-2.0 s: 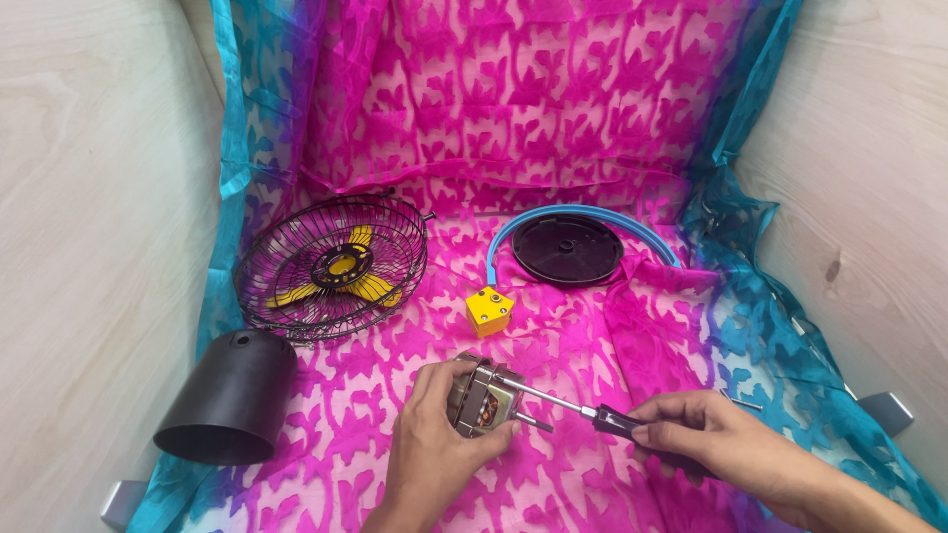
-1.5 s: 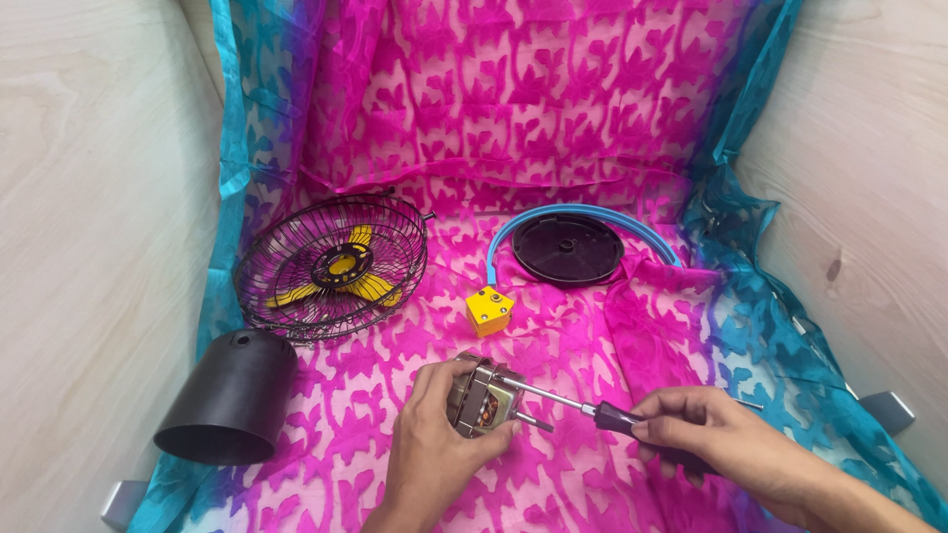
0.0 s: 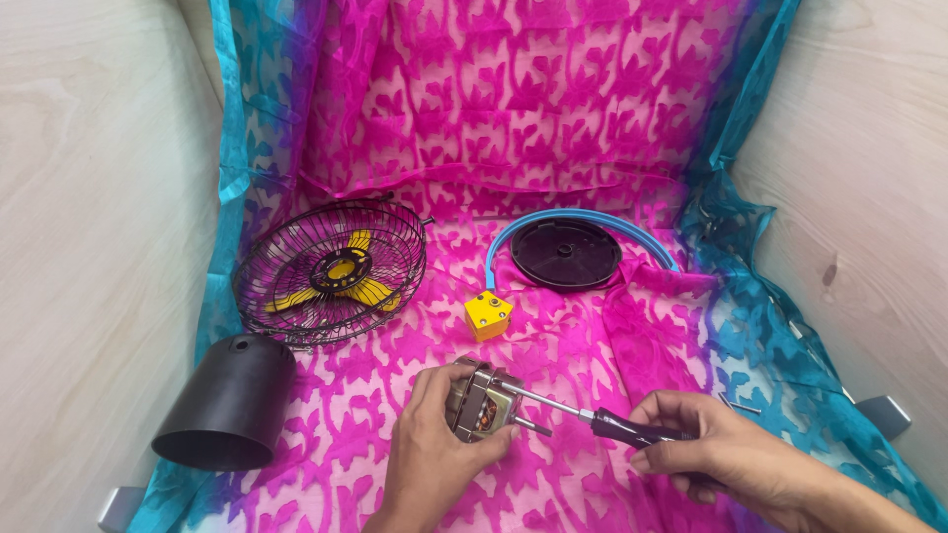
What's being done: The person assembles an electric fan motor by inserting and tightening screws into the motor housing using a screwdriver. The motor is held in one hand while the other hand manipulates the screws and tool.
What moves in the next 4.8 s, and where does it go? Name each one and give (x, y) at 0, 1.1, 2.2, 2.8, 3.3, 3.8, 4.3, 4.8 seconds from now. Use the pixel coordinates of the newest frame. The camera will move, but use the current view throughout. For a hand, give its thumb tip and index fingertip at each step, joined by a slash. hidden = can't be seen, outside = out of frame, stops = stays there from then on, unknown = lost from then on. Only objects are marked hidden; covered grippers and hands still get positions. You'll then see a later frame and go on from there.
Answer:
right hand: (636, 463)/(632, 442) (637, 462)/(627, 429) (631, 450)/(628, 429) (635, 462)/(623, 435) (628, 432)/(626, 439) (631, 426)/(627, 446) (626, 445)/(625, 451) (631, 431)/(626, 452)

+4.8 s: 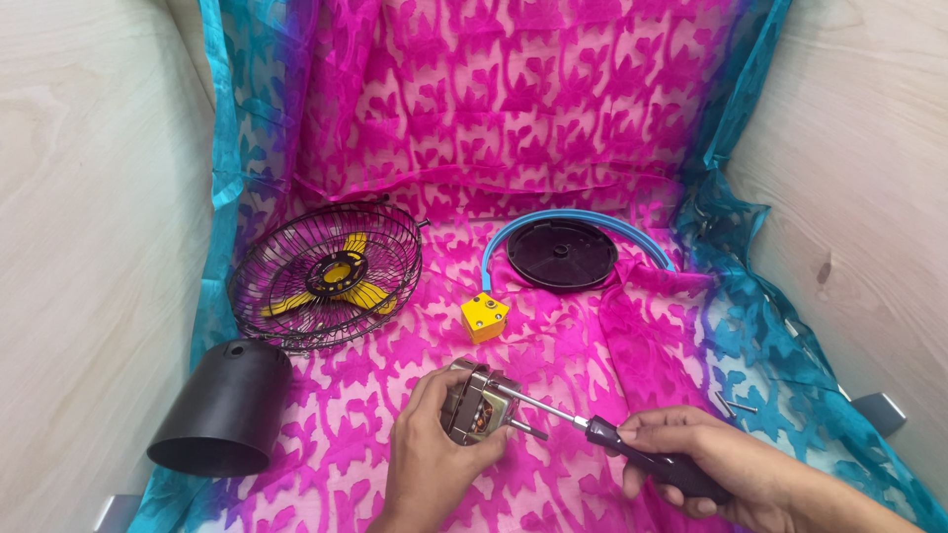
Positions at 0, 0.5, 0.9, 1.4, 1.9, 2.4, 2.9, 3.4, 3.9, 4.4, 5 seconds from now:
black-handled screwdriver: (600, 432) (599, 443) (627, 448) (606, 434) (602, 429) (592, 440) (593, 433) stops
left hand: (502, 434)/(468, 372) (501, 443)/(455, 365) (483, 432)/(422, 381) (482, 427)/(423, 348) (491, 424)/(454, 353) (495, 424)/(463, 364) stops
right hand: (628, 432)/(623, 452) (633, 441)/(625, 476) (654, 450)/(662, 492) (632, 438)/(621, 474) (629, 437)/(620, 467) (611, 467)/(599, 457) (609, 465)/(597, 429) (605, 456)/(617, 440) (624, 435)/(615, 433) (626, 437)/(613, 435) (622, 445)/(612, 434)

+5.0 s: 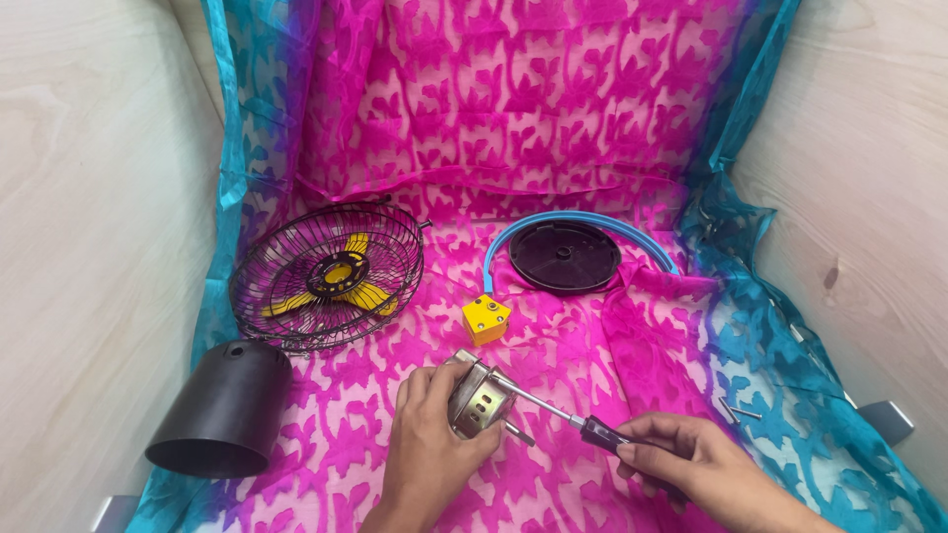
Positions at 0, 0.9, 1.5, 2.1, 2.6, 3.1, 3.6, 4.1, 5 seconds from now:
right hand: (624, 450)/(613, 438) (617, 473)/(622, 448) (612, 472)/(619, 452) (616, 475)/(617, 447) (626, 450)/(626, 447) (634, 433)/(626, 444) (633, 434)/(624, 442) (629, 462)/(625, 446) (630, 445)/(631, 454)

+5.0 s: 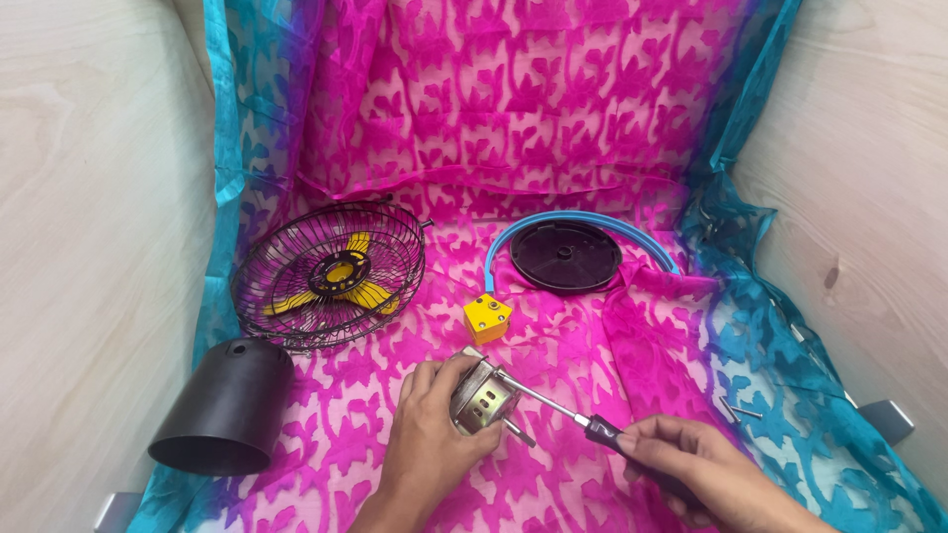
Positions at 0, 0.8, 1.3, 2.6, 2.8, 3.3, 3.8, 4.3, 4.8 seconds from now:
right hand: (632, 446)/(632, 454) (618, 469)/(627, 453) (630, 435)/(628, 453) (636, 434)/(626, 445) (629, 467)/(633, 439) (634, 431)/(634, 461) (634, 445)/(637, 451) (632, 465)/(633, 455) (620, 462)/(615, 444)

